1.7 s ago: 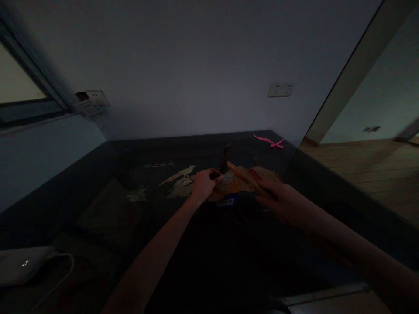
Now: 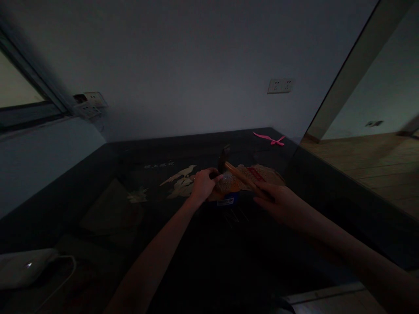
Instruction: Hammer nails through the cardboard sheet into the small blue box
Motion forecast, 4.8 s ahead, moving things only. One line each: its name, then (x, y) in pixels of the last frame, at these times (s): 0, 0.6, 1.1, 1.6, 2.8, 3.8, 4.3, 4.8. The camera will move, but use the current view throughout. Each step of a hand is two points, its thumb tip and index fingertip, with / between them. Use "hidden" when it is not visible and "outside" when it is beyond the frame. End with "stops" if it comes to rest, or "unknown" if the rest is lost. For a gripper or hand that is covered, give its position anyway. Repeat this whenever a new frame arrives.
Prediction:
wooden-handled hammer: (243, 176) (244, 177) (252, 169) (267, 171) (262, 174) (260, 175) (249, 166) (247, 173)
small metal nail: (220, 178) (220, 178) (220, 176) (227, 172) (230, 182) (224, 175) (223, 173) hidden
left hand: (221, 176)/(221, 175) (221, 176)/(222, 175) (221, 177)/(222, 176) (225, 177)/(228, 169) (229, 186)/(230, 184) (223, 174)/(223, 173) stops
right hand: (255, 199)/(250, 196) (256, 199)/(250, 196) (258, 193)/(252, 186) (268, 189)/(262, 184) (263, 192)/(258, 187) (260, 193)/(256, 187) (262, 189)/(251, 180) (259, 194)/(249, 189)

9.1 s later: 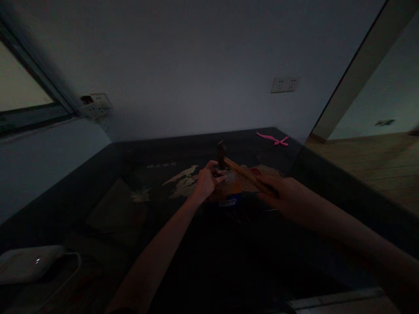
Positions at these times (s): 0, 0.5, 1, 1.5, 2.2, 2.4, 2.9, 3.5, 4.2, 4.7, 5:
wooden-handled hammer: (245, 174) (244, 174) (265, 172) (265, 177) (264, 178) (264, 178) (263, 180) (263, 179) (262, 180) (263, 172) (254, 167)
small metal nail: hidden hidden hidden hidden hidden hidden (248, 215) (241, 189) (230, 172) stops
left hand: (226, 177)/(222, 167) (226, 177)/(222, 168) (227, 177)/(225, 167) (243, 221)/(247, 222) (231, 215)/(231, 218) (233, 219)/(233, 220) (248, 216)/(248, 216) (242, 192)/(246, 179) (229, 174)/(230, 174) stops
right hand: (258, 193)/(248, 189) (259, 194)/(248, 188) (266, 194)/(261, 187) (265, 197)/(259, 189) (264, 197)/(258, 190) (264, 197)/(258, 189) (263, 198)/(257, 189) (263, 197)/(258, 189) (262, 196)/(256, 190) (266, 192)/(260, 184) (267, 192)/(256, 181)

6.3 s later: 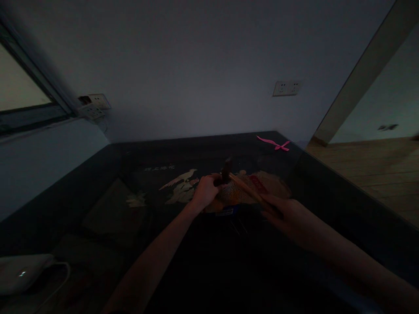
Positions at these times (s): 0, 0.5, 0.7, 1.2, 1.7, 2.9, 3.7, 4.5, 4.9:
wooden-handled hammer: (247, 188) (249, 185) (249, 185) (248, 189) (249, 186) (254, 186) (267, 190) (264, 191) (264, 192)
left hand: (226, 184)/(227, 182) (226, 184)/(227, 182) (225, 184)/(227, 183) (226, 185)/(227, 182) (225, 184)/(227, 182) (226, 185)/(227, 184) (223, 177)/(224, 175) (230, 224)/(231, 227) (231, 235)/(234, 237)

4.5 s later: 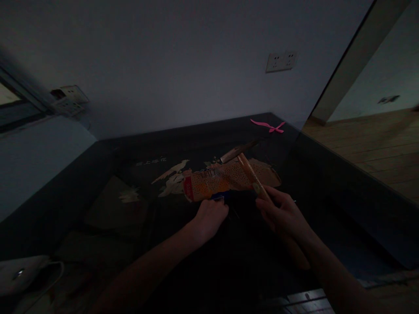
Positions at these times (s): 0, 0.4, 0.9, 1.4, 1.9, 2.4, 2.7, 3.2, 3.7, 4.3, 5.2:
wooden-handled hammer: (253, 177) (253, 178) (252, 179) (252, 179) (252, 179) (252, 180) (251, 180) (255, 173) (242, 172) (241, 169) (239, 172)
small metal nail: hidden (230, 215) (229, 216) (238, 203) (217, 166) (220, 168) (220, 169) (220, 171) (219, 172) (218, 172) hidden
left hand: (221, 212)/(223, 215) (221, 222)/(225, 224) (240, 228)/(239, 228) (239, 205)/(246, 198) (213, 166)/(218, 166) (218, 167)/(221, 167) (218, 171)/(221, 169) stops

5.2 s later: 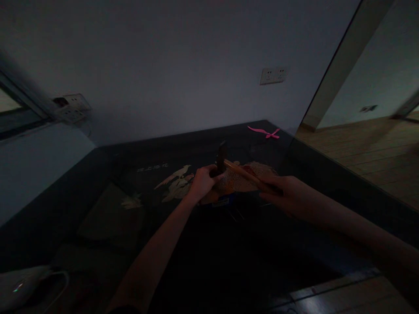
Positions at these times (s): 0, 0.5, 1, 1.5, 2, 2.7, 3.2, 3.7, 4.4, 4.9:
wooden-handled hammer: (245, 174) (246, 176) (247, 171) (243, 173) (240, 176) (246, 170) (256, 168) (255, 172) stops
small metal nail: (232, 215) (232, 215) (232, 215) (232, 215) (232, 215) (232, 215) hidden hidden (244, 231) (249, 208)
left hand: (222, 176)/(223, 173) (223, 177)/(224, 172) (219, 177)/(220, 170) (219, 177)/(220, 176) (219, 178)/(219, 175) (218, 179)/(219, 175) (237, 207)/(242, 207) (230, 214)/(232, 216) (242, 229)/(247, 232) (248, 203)/(251, 202)
right hand: (263, 194)/(253, 191) (262, 195)/(252, 193) (263, 192)/(251, 187) (260, 194)/(249, 188) (257, 195)/(247, 189) (256, 193)/(248, 188) (258, 189)/(252, 179) (257, 190)/(249, 181) stops

